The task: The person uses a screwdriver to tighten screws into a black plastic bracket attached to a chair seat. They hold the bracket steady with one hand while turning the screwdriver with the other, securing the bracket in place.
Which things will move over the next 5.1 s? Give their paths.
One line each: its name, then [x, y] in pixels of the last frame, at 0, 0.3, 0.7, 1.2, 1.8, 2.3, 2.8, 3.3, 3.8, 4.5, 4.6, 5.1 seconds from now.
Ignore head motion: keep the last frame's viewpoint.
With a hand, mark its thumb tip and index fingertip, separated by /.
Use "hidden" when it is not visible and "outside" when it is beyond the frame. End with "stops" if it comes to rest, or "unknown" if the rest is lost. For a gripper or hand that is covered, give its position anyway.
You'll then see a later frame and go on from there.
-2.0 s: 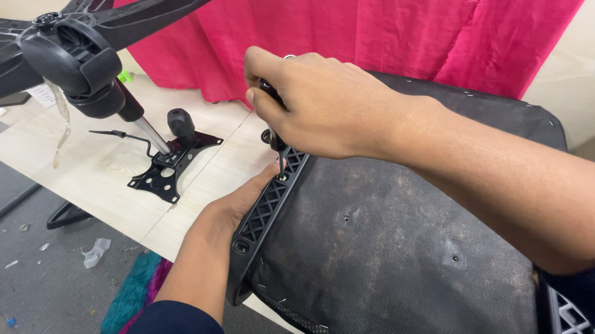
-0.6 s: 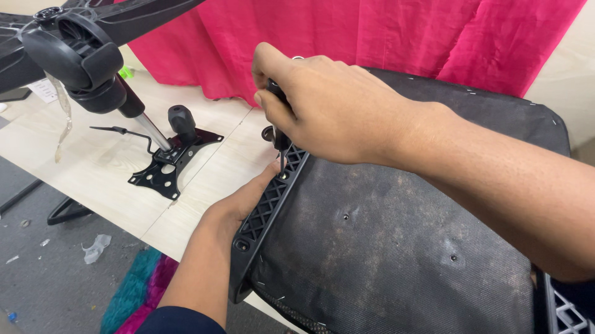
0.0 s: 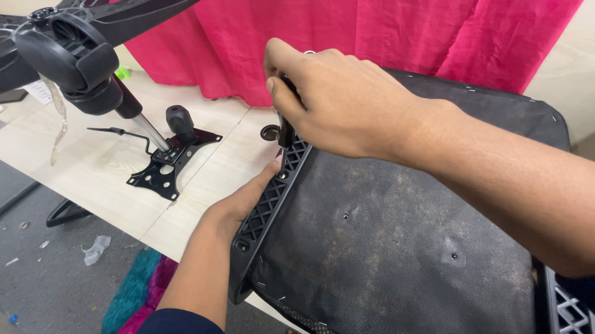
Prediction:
right hand: [274, 81]/[285, 85] [278, 83]/[297, 91] [265, 80]/[296, 90] [270, 82]/[299, 95] [266, 82]/[293, 97] [255, 81]/[287, 94] [259, 84]/[287, 93] [246, 92]/[277, 101] [271, 77]/[288, 89] [266, 79]/[277, 78] [261, 82]/[290, 85] [263, 79]/[296, 93]

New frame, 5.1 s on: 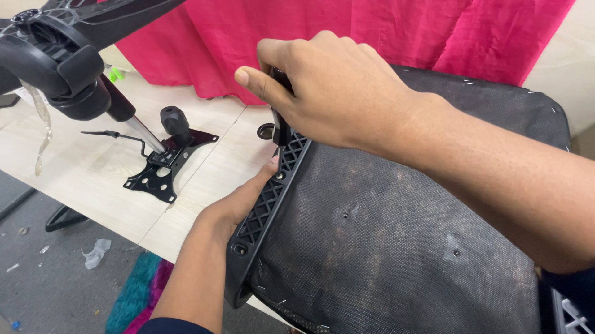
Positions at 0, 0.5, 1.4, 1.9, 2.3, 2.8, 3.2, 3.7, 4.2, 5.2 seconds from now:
black-handled screwdriver: [281, 125] [281, 125] [280, 124] [280, 126] [278, 126] [270, 133] [272, 131] [268, 133] [269, 130] [273, 114]
right hand: [253, 77]/[288, 91] [252, 77]/[288, 88] [250, 79]/[277, 75] [253, 83]/[281, 83] [261, 75]/[271, 72] [246, 80]/[260, 90] [239, 75]/[256, 73] [231, 77]/[244, 80] [239, 71]/[253, 77] [243, 60]/[247, 54]

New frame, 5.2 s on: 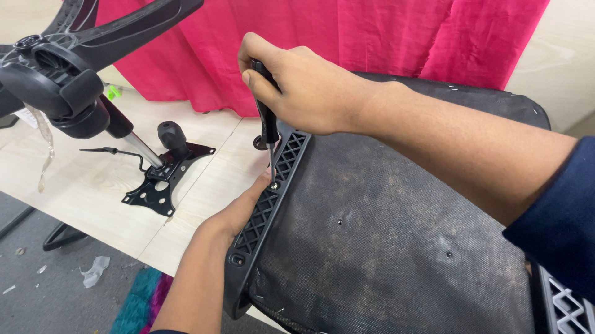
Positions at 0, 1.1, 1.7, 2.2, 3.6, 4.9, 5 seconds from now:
right hand: [239, 75]/[243, 69] [239, 74]/[259, 73] [246, 76]/[274, 87] [247, 72]/[274, 89] [250, 75]/[287, 88] [251, 92]/[262, 83] [248, 90]/[271, 85]

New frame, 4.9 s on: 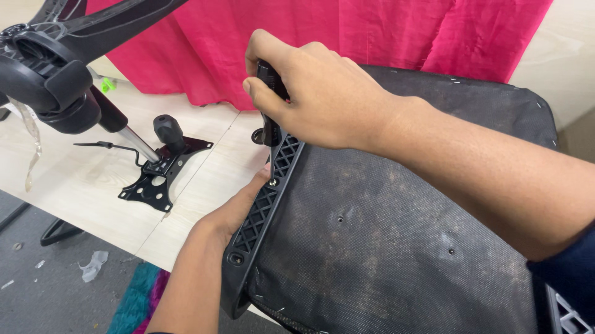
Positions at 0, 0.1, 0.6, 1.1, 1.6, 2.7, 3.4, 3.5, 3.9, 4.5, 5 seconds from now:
black-handled screwdriver: [271, 126] [270, 127] [276, 121] [276, 119] [272, 125] [268, 130] [251, 150] [255, 146] [251, 146] [259, 133] [262, 130]
small metal screw: [272, 183] [273, 183] [272, 183] [268, 183] [266, 186] [261, 190] [254, 197] [259, 192] [256, 194] [259, 192] [260, 190]
right hand: [247, 83]/[258, 74] [244, 81]/[268, 77] [250, 68]/[277, 74] [254, 67]/[274, 73] [256, 77]/[281, 79] [241, 84]/[270, 82] [217, 100]/[235, 88] [236, 93]/[255, 91] [220, 84]/[236, 81] [227, 81]/[254, 76] [231, 75]/[270, 83]

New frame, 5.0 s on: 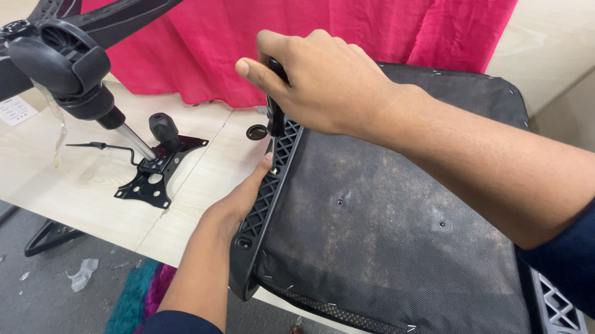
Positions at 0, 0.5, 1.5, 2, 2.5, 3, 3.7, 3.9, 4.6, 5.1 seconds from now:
right hand: [249, 66]/[280, 74] [239, 73]/[274, 74] [245, 69]/[274, 72] [259, 64]/[287, 79] [249, 66]/[277, 69] [258, 65]/[282, 68] [258, 74]/[261, 70] [249, 81]/[278, 86] [254, 78]/[260, 72] [254, 75]/[261, 67]

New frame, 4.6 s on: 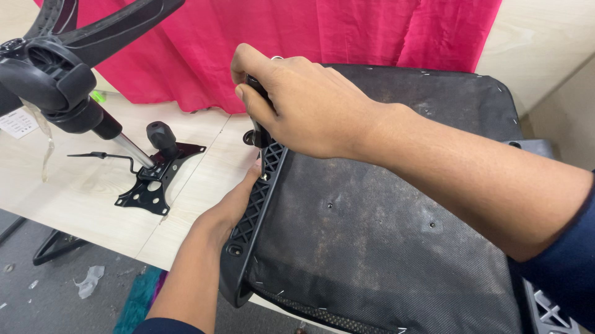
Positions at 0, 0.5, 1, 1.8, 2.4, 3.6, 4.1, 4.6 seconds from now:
black-handled screwdriver: [260, 130] [261, 129] [261, 125] [262, 117] [266, 118] stops
right hand: [237, 89]/[243, 82] [237, 86]/[245, 78] [241, 80]/[245, 74] [233, 69]/[257, 72] [252, 64]/[268, 82] [249, 74]/[253, 67] [259, 72]/[264, 74] [252, 75]/[256, 72]

